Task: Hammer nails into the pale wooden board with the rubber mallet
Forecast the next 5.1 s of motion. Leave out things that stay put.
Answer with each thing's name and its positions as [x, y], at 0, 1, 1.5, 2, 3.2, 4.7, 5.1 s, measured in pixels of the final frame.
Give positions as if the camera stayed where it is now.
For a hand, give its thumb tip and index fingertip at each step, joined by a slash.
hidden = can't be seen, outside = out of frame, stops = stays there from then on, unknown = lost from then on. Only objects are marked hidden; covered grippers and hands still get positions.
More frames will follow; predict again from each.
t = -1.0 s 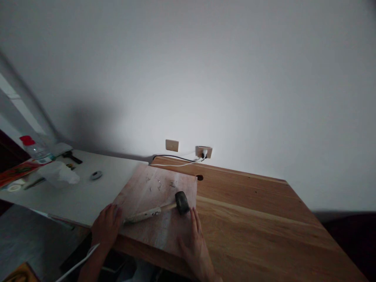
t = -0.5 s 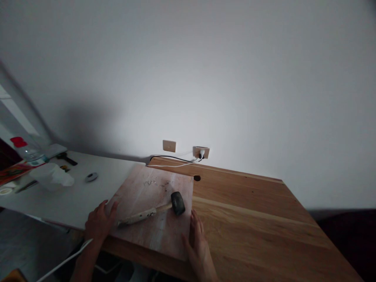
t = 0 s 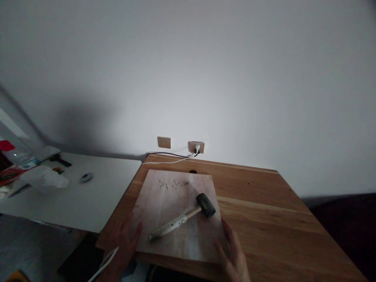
pale wooden board: [175, 211] [210, 222] stops
rubber mallet with wooden handle: [187, 217] [187, 217] [237, 239] [259, 239] [247, 210] [224, 217] [218, 204]
left hand: [137, 225]/[134, 214] [173, 220]/[171, 210] [181, 225]/[180, 210] [180, 225]/[180, 210] stops
right hand: [218, 239]/[222, 222] [252, 241]/[249, 234] [234, 233]/[232, 235] [259, 243]/[251, 239] [241, 211]/[243, 209] [222, 204]/[220, 209] [217, 201]/[210, 203]

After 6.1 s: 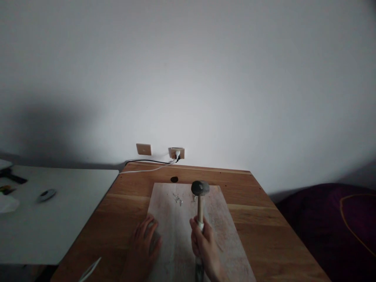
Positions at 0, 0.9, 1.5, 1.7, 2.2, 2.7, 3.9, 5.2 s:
rubber mallet with wooden handle: [200, 224] outside [233, 232] [235, 238] [238, 242] stops
small metal nail: hidden hidden [201, 190] [206, 190] [210, 191] stops
left hand: [155, 236]/[157, 223] [196, 198]/[201, 200] [196, 196]/[203, 193] [200, 195]/[208, 191] [205, 196]/[213, 190] [207, 194]/[210, 187] [207, 195]/[211, 190] [207, 194]/[209, 196]
right hand: [193, 216]/[192, 220] [351, 275]/[328, 249] [227, 230]/[230, 243] [228, 234]/[233, 247] [231, 238]/[235, 250] stops

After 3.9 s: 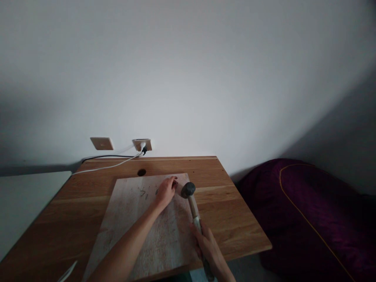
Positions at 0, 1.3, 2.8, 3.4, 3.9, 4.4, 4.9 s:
rubber mallet with wooden handle: [197, 224] [197, 223] [197, 223] [194, 205] [197, 201] [196, 200] [193, 205]
right hand: [190, 222]/[194, 231] [190, 221]/[195, 232] [190, 222]/[194, 231] [193, 202]/[190, 211] [194, 198]/[194, 208] [193, 200]/[193, 208] [190, 199]/[190, 208]

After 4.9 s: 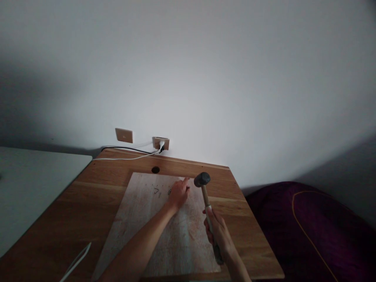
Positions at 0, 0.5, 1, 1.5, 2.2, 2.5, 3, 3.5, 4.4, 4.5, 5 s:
rubber mallet with wooden handle: [209, 212] [207, 211] [205, 213] [205, 210] [210, 207] [202, 213] [209, 210] [201, 215] [208, 228] [207, 228] [220, 213]
left hand: [187, 189]/[190, 180] [188, 190]/[190, 179] [186, 188]/[190, 180] [186, 189]/[189, 178] [187, 188]/[188, 175] [187, 189]/[189, 176] [187, 188]/[189, 174] [186, 189]/[188, 175] [170, 190]/[175, 189] [169, 194]/[174, 194] [172, 191]/[175, 192]
right hand: [208, 206]/[204, 214] [207, 208]/[203, 214] [205, 207]/[201, 215] [206, 206]/[202, 215] [211, 205]/[204, 211] [203, 208]/[200, 218] [209, 206]/[204, 213] [202, 211]/[199, 222] [207, 224]/[203, 236] [207, 224]/[202, 235] [219, 213]/[212, 218]

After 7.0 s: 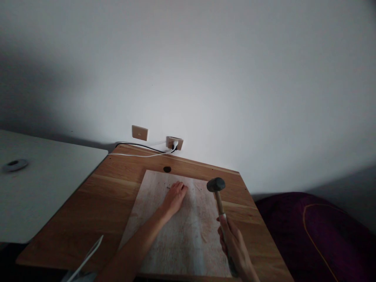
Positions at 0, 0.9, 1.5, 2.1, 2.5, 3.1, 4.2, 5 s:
rubber mallet with wooden handle: [223, 220] [215, 216] [218, 233] stops
small metal nail: hidden hidden [185, 185] [195, 183] [198, 183] [195, 186] stops
left hand: [180, 193]/[188, 192] [179, 192]/[187, 190] [182, 188]/[187, 184] [190, 186]/[195, 186] [192, 186]/[198, 186] [192, 188]/[196, 188] [190, 188]/[194, 181] [190, 188]/[194, 183]
right hand: [222, 215]/[218, 224] [215, 213]/[212, 224] [218, 230]/[212, 241] [216, 230]/[211, 236] [216, 230]/[211, 236] [216, 231]/[211, 237] stops

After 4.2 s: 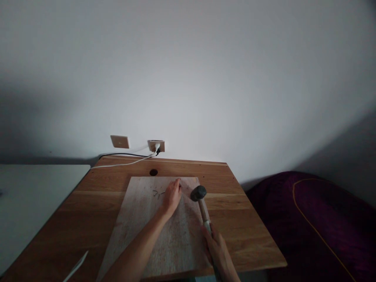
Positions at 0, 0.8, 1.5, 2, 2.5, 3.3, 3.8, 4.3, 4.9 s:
rubber mallet with wooden handle: [207, 226] [207, 225] [193, 208] [205, 223] [198, 207] [200, 207] [202, 216] [197, 208] [203, 219]
right hand: [203, 224]/[202, 232] [203, 225]/[203, 233] [191, 204]/[194, 214] [202, 221]/[201, 231] [195, 205]/[195, 214] [197, 205]/[197, 215] [200, 213]/[198, 220] [194, 206]/[194, 217] [200, 218]/[197, 227]

